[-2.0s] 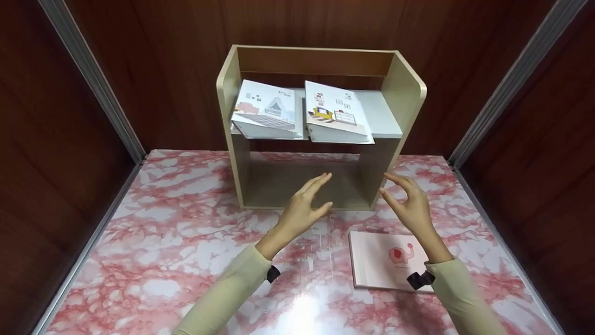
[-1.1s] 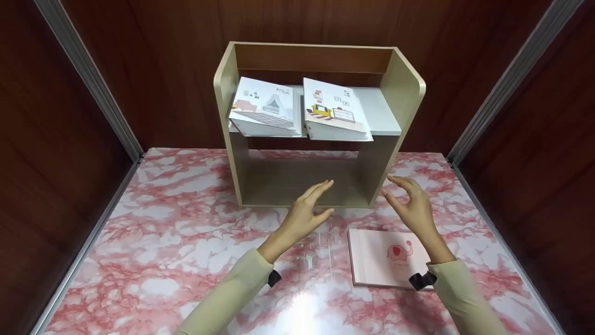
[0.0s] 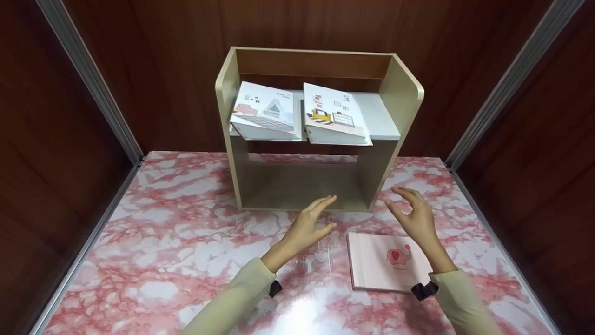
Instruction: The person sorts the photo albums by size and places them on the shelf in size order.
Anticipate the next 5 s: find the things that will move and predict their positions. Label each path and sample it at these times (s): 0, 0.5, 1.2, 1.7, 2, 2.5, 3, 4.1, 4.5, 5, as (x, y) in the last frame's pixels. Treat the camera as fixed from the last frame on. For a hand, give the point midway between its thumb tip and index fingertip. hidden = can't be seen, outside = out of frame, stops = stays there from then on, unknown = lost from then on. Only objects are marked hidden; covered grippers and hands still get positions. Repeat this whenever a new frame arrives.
left hand: (341, 207) (341, 212) (345, 219) (347, 222) (348, 223) (351, 227) (352, 232) (358, 240) (359, 244) (360, 249)
right hand: (394, 193) (393, 198) (394, 202) (395, 206) (396, 208) (399, 209) (399, 211) (404, 220) (406, 223) (408, 228)

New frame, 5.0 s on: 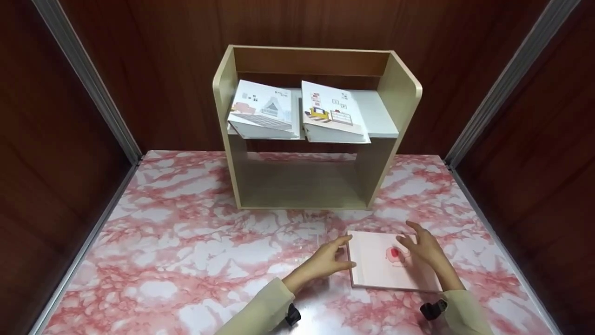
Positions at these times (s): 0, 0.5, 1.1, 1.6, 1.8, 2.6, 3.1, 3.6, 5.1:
left hand: (359, 247) (360, 249) (361, 252) (361, 254) (361, 255) (365, 257) (362, 257) (363, 257) (351, 249)
right hand: (407, 225) (410, 228) (416, 232) (418, 234) (419, 235) (426, 238) (427, 242) (428, 239) (419, 236)

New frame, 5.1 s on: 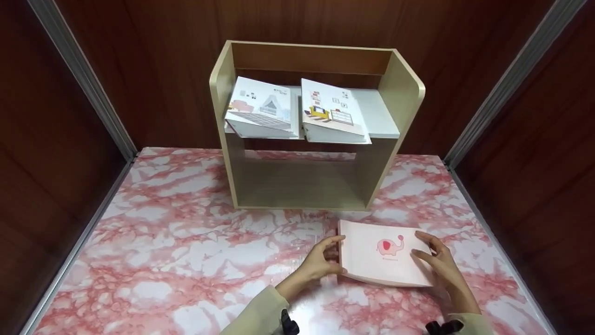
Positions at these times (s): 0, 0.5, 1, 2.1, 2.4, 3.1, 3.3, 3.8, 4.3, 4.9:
pink elephant photo album: (385, 253) (382, 253) (378, 250) (372, 244) (371, 242) (365, 238) (364, 238) (362, 237) (360, 236) (355, 235)
left hand: (350, 251) (346, 249) (341, 245) (331, 240) (331, 242) (326, 239) (326, 237) (324, 236) (320, 234) (316, 233)
right hand: (418, 238) (414, 240) (409, 237) (404, 235) (402, 234) (398, 231) (396, 232) (396, 232) (392, 234) (386, 233)

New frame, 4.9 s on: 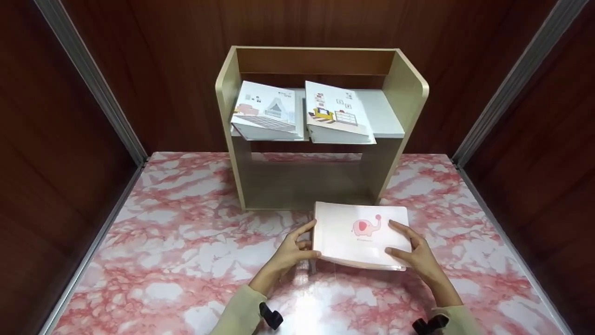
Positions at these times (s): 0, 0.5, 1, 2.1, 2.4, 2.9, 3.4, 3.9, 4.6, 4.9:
pink elephant photo album: (362, 235) (358, 231) (353, 230) (345, 226) (343, 224) (339, 223) (337, 223) (335, 222) (331, 221) (329, 220)
left hand: (323, 234) (320, 231) (316, 230) (307, 228) (306, 228) (301, 228) (300, 229) (297, 228) (293, 227) (291, 227)
right hand: (393, 233) (388, 231) (383, 230) (377, 224) (375, 222) (371, 221) (372, 221) (368, 226) (363, 228) (361, 227)

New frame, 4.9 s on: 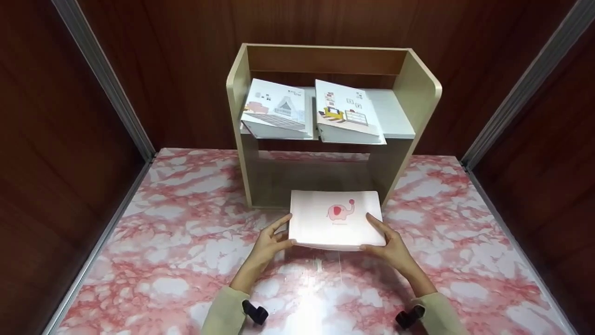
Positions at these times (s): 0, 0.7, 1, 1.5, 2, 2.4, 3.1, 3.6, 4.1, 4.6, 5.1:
pink elephant photo album: (336, 220) (330, 215) (328, 214) (325, 215) (320, 214) (316, 212) (311, 212) (310, 213) (307, 213) stops
left hand: (297, 225) (293, 223) (290, 221) (287, 221) (284, 220) (279, 219) (276, 217) (274, 218) stops
right hand: (368, 228) (363, 224) (360, 222) (358, 223) (354, 222) (349, 220) (344, 218) (342, 219) (339, 219) stops

